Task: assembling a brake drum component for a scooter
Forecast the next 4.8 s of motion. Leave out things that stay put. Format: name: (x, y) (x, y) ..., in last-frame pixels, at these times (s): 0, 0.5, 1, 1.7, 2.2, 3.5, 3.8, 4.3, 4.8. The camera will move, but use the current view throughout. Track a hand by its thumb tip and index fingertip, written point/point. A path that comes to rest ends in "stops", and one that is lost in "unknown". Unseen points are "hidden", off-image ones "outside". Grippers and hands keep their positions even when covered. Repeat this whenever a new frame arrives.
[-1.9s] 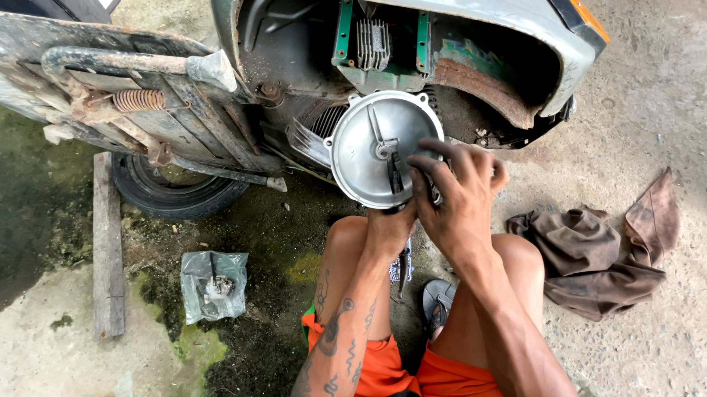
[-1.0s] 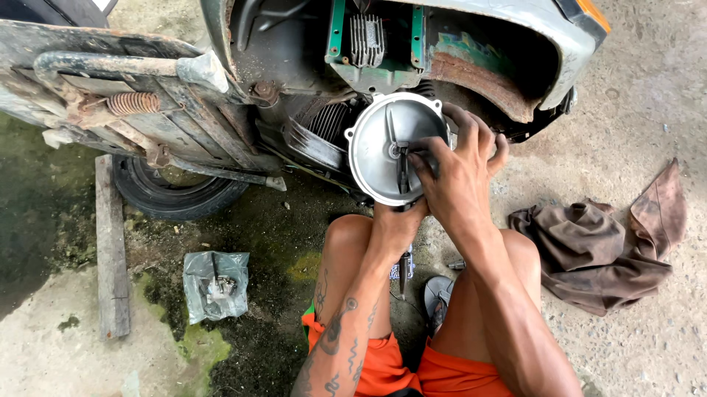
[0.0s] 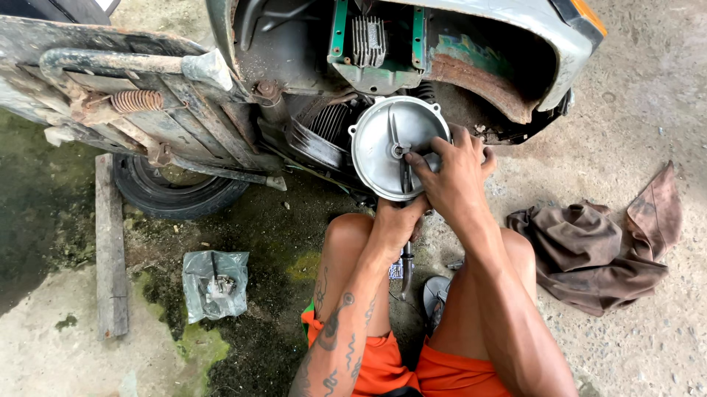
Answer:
round silver metal drum cover: (401, 148) (399, 147) (399, 147) (363, 148) (365, 139) (371, 145) (376, 144) (344, 142) (339, 142)
steel lever shaft with bent end: (407, 232) (410, 231) (413, 224) (421, 222) (419, 228) (401, 229) (404, 228) (388, 217) (379, 221)
left hand: (434, 191)/(428, 203) (437, 192)/(430, 207) (424, 203)/(425, 214) (405, 184)/(418, 185) (390, 161)/(415, 170) (383, 166)/(411, 177) (396, 173)/(402, 170) (366, 170)/(372, 159) (355, 170)/(380, 164)
right hand: (406, 155)/(419, 154) (413, 152)/(420, 154) (415, 157)/(415, 158) (415, 194)/(427, 173) (416, 207)/(405, 229) (413, 209)/(395, 219) (417, 205)/(406, 207) (421, 212)/(399, 209) (385, 264)/(395, 229)

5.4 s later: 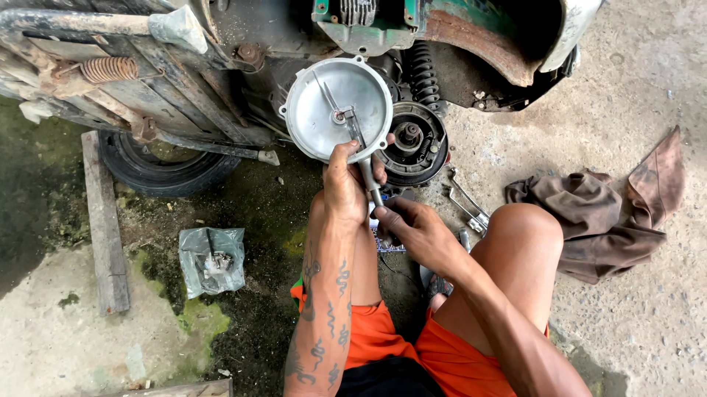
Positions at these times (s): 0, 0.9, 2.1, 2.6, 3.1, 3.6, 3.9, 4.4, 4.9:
round silver metal drum cover: (339, 110) (342, 111) (350, 109) (355, 108) (350, 108) (348, 110) (350, 111) stops
steel lever shaft with bent end: (376, 196) (383, 206) (387, 187) stops
left hand: (358, 142)/(379, 135) (360, 133)/(378, 133) (357, 142)/(378, 141) (367, 144)/(382, 141) (364, 141)/(381, 144) (363, 141)/(380, 146) (364, 142)/(381, 147) (365, 139)/(378, 146) (374, 144)/(376, 137)
right hand: (379, 208)/(375, 224) (378, 229)/(393, 238) (397, 202)/(392, 213) (398, 194)/(394, 208) (402, 188)/(392, 205) (395, 193)/(393, 207) stops

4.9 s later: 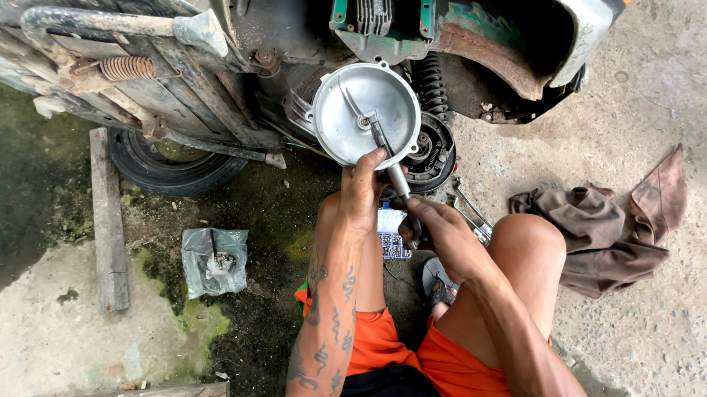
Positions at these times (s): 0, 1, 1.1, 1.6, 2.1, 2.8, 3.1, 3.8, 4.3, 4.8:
left hand: (385, 150)/(387, 144) (377, 145)/(385, 146) (373, 144)/(388, 147) (369, 146)/(381, 150) (376, 145)/(384, 150) stops
right hand: (408, 195)/(397, 216) (427, 193)/(400, 191) (434, 193)/(399, 193) (402, 235)/(398, 194) (396, 219)/(392, 195) (398, 217)/(391, 203) (398, 220)/(391, 207) (401, 218)/(394, 208) (400, 218)/(395, 213) (398, 222)/(392, 217)

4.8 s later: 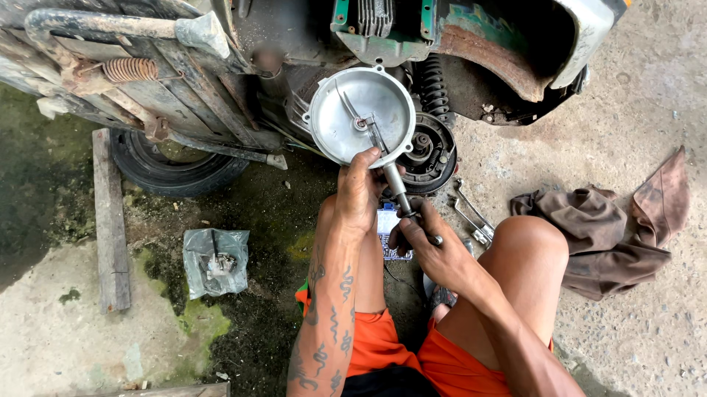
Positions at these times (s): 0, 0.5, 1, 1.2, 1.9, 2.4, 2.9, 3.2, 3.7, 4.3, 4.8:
round silver metal drum cover: (362, 118) (368, 117) (374, 117) (377, 116) (367, 116) (369, 116) (372, 117) (378, 119) (389, 121) (397, 125) (407, 127)
steel lever shaft with bent end: (400, 194) (404, 202) (410, 206) (410, 206) (417, 237) (414, 234) (418, 236) (417, 234) (418, 221) (418, 203) (422, 203)
left hand: (379, 148)/(386, 148) (381, 147)/(389, 147) (387, 147)/(396, 150) (389, 147)/(397, 149) (380, 149)/(387, 140) (383, 148)/(388, 140) (384, 151)/(391, 145) (389, 152)/(399, 153) (404, 155)/(407, 154) (413, 161)/(410, 154) (422, 166)/(417, 162)
right hand: (399, 221)/(393, 216) (404, 227)/(395, 219) (443, 225)/(401, 223) (426, 224)/(403, 225) (420, 290)/(431, 281) (410, 279)/(424, 273) (419, 281)/(432, 280) (415, 274)/(431, 272) (413, 245)/(429, 238) (410, 228)/(428, 219) (413, 223)/(443, 206)

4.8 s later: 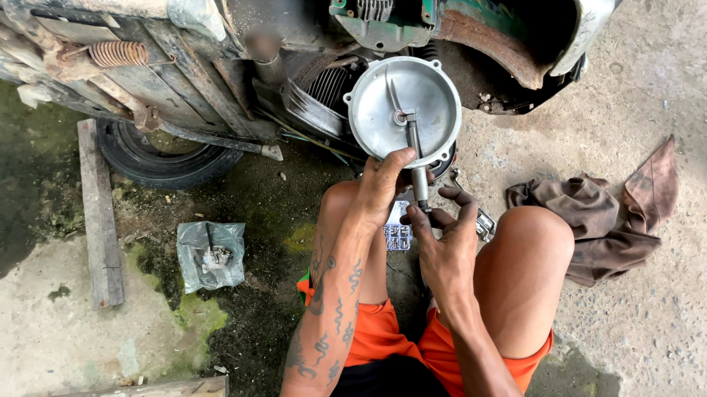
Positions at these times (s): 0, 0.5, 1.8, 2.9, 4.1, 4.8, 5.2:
round silver metal drum cover: (404, 111) (402, 109) (408, 116) (402, 187) (387, 167) (396, 155) (399, 156)
steel lever shaft with bent end: (420, 187) (421, 185) (446, 213) (472, 300) (401, 250) (403, 230) (406, 231)
left hand: (419, 151)/(414, 147) (424, 152)/(416, 145) (441, 176)/(444, 160) (288, 226)/(378, 147) (351, 210)/(428, 198) (370, 184)/(417, 225) (375, 184)/(415, 226)
right hand: (411, 207)/(441, 191) (417, 203)/(443, 187) (437, 229)/(475, 189) (465, 318)/(480, 272) (448, 275)/(462, 246) (408, 169)/(417, 160) (414, 172)/(423, 166)

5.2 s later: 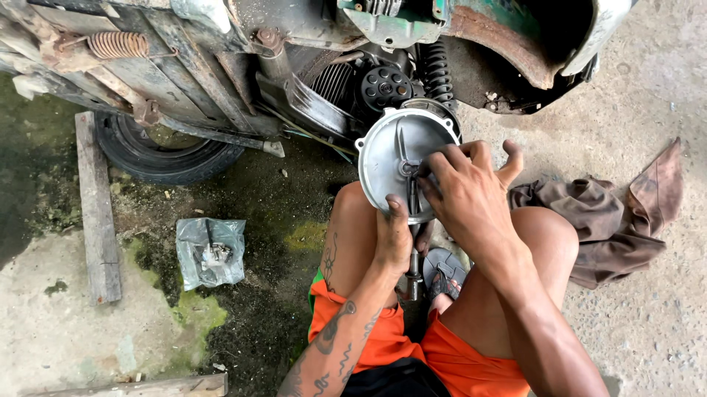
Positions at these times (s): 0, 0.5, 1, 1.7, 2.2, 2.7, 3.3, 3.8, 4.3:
round silver metal drum cover: (409, 165) (407, 169) (408, 169) (410, 170) (409, 169) (404, 162) (412, 167) (417, 177) (398, 163)
steel lever shaft with bent end: (414, 243) (412, 247) (412, 247) (413, 248) (412, 247) (412, 244) (415, 249) (419, 259) (410, 247)
left hand: (383, 194)/(424, 238) (379, 197)/(423, 243) (386, 195)/(422, 238) (387, 190)/(425, 235) (380, 187)/(424, 233) (383, 190)/(434, 205) (401, 188)/(407, 189) (390, 185)/(440, 215) (372, 191)/(435, 198)
right hand: (423, 181)/(433, 175) (421, 180)/(430, 169) (418, 182)/(428, 169) (413, 180)/(424, 169) (413, 178)/(420, 167) (427, 293)/(436, 264) (424, 183)/(434, 185) (422, 182)/(436, 182) (418, 304)/(437, 270)

